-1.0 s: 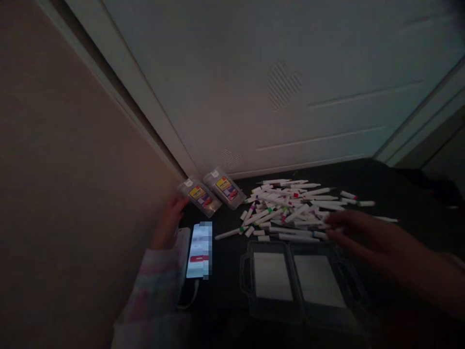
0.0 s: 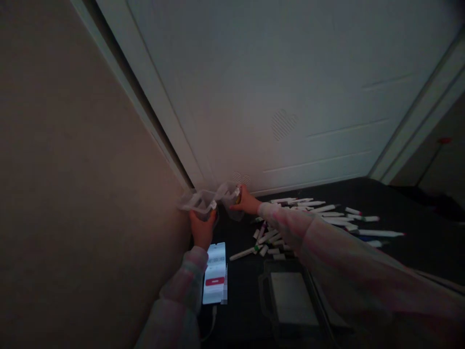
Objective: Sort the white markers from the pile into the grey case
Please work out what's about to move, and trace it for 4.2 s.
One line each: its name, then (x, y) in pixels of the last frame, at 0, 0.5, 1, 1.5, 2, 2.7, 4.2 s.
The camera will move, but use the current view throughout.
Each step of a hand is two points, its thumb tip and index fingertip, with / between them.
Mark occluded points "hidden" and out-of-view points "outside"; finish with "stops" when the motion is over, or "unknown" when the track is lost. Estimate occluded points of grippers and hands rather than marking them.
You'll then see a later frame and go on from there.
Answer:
clear plastic case with colourful labels: (214, 204) (215, 196) (207, 201) (203, 201) (200, 201) (201, 203) (204, 201)
left hand: (216, 210)/(198, 203) (214, 210)/(186, 200) (208, 205)/(180, 199) (203, 211)/(184, 208) (200, 214)/(182, 214) (197, 214)/(182, 211) (255, 254)/(239, 235)
right hand: (229, 209)/(234, 186) (226, 200)/(230, 176) (226, 214)/(223, 189) (214, 207)/(220, 191) (211, 205)/(211, 198) (215, 202)/(218, 187) outside/(439, 287)

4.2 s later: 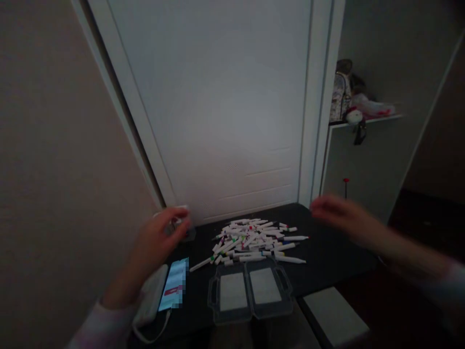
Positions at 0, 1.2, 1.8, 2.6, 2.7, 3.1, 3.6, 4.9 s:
open grey case: (248, 289) (251, 274) (251, 276) (255, 284) stops
white marker with green band: (203, 264) (203, 264) (203, 264) (203, 264) (203, 264) (207, 263) (215, 267) (200, 248)
left hand: (186, 218)/(180, 211) (255, 299)/(256, 273) (253, 299)/(256, 274) (258, 313)/(258, 282) (260, 312)/(259, 281) (215, 270)/(214, 257) (211, 264)/(215, 262) (208, 238)/(204, 236)
right hand: (299, 254)/(291, 250) (289, 291)/(282, 278) (296, 273)/(293, 267) (290, 247)/(290, 245) (290, 247)/(291, 243) (290, 261)/(291, 261) (288, 261)/(289, 264) (285, 260)/(286, 264)

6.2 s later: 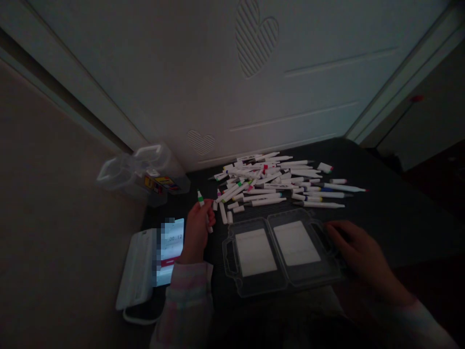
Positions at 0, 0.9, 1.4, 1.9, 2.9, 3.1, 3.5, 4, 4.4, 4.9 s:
white marker with green band: (204, 210) (209, 207) (210, 205) (208, 207) (214, 211) (215, 210) (216, 210) (216, 211) (213, 208) (205, 210)
white marker with pink band: (222, 209) (222, 209) (222, 209) (222, 209) (220, 202) (214, 201) (212, 202) (211, 201) (227, 214) (227, 214)
left hand: (213, 202)/(212, 203) (209, 203)/(211, 197) (214, 204)/(209, 197) (217, 204)/(213, 199) (220, 214)/(217, 218) (220, 215)/(218, 217) (222, 213)/(219, 217) (222, 212)/(220, 216) (221, 208)/(218, 210) (209, 203)/(212, 200)

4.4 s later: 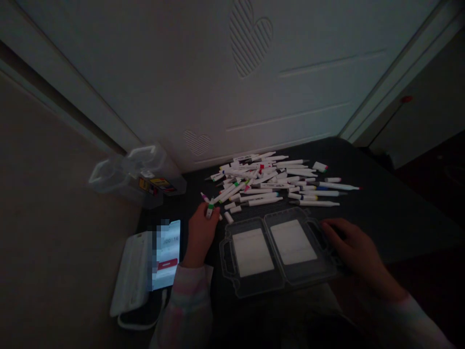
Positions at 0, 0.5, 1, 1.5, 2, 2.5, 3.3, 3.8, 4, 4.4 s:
white marker with green band: (210, 209) (202, 211) (212, 210) (210, 211) (210, 211) (208, 213) (203, 215) (199, 215) stops
left hand: (218, 208)/(215, 211) (206, 204)/(209, 201) (215, 204)/(213, 199) (213, 205)/(211, 201) (214, 205)/(212, 200) (211, 204)/(210, 205) (197, 203)/(202, 204) (193, 203)/(197, 205) stops
right hand: (323, 227)/(319, 227) (317, 230)/(313, 228) (315, 225)/(308, 225) (316, 230)/(309, 231) (314, 231)/(307, 232) (314, 231)/(307, 232) (313, 230)/(307, 231) (286, 189)/(283, 183) (280, 189)/(278, 183) (279, 190)/(277, 185)

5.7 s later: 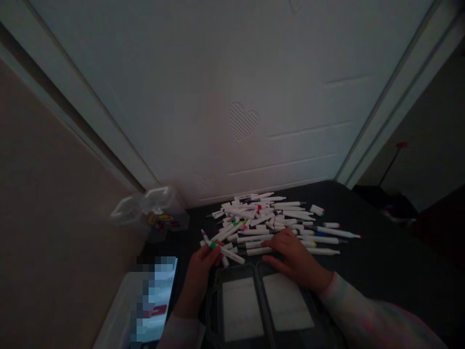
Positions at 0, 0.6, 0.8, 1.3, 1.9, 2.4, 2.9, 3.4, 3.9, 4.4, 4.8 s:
white marker with green band: (225, 252) (260, 246) (287, 232) (322, 222) (320, 224) (319, 224) (317, 224) (318, 224) (323, 221) stops
left hand: (222, 247)/(224, 247) (252, 254)/(251, 245) (237, 248)/(236, 242) (217, 242)/(221, 238) (218, 243)/(221, 242) (215, 242)/(218, 235) (216, 242)/(216, 237) (215, 240)/(216, 235) (223, 240)/(223, 232) (225, 242)/(224, 235) (226, 240)/(228, 226)
right hand: (265, 258)/(262, 249) (265, 259)/(266, 257) (273, 244)/(277, 246) (293, 221)/(297, 225) (291, 222)/(295, 224) (289, 224)/(293, 226) (288, 224)/(292, 226) (289, 223)/(293, 226) (293, 220)/(297, 224) stops

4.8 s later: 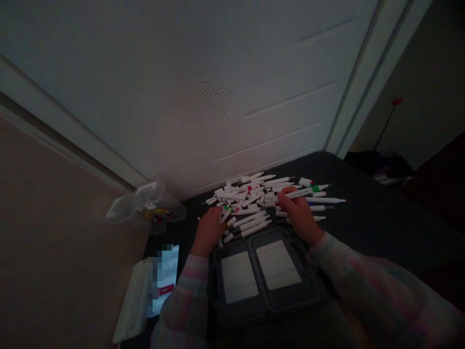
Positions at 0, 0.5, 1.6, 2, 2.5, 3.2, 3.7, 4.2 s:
pair of white markers with green bands: (225, 213) (221, 217) (217, 222) (220, 222) (213, 227) (216, 224) (208, 221) (187, 228)
left hand: (222, 223)/(223, 211) (213, 227)/(218, 217) (209, 230)/(210, 220) (213, 229)/(216, 225) (199, 227)/(201, 222) (208, 237)/(211, 221) (201, 233)/(203, 225) (189, 238)/(189, 239)

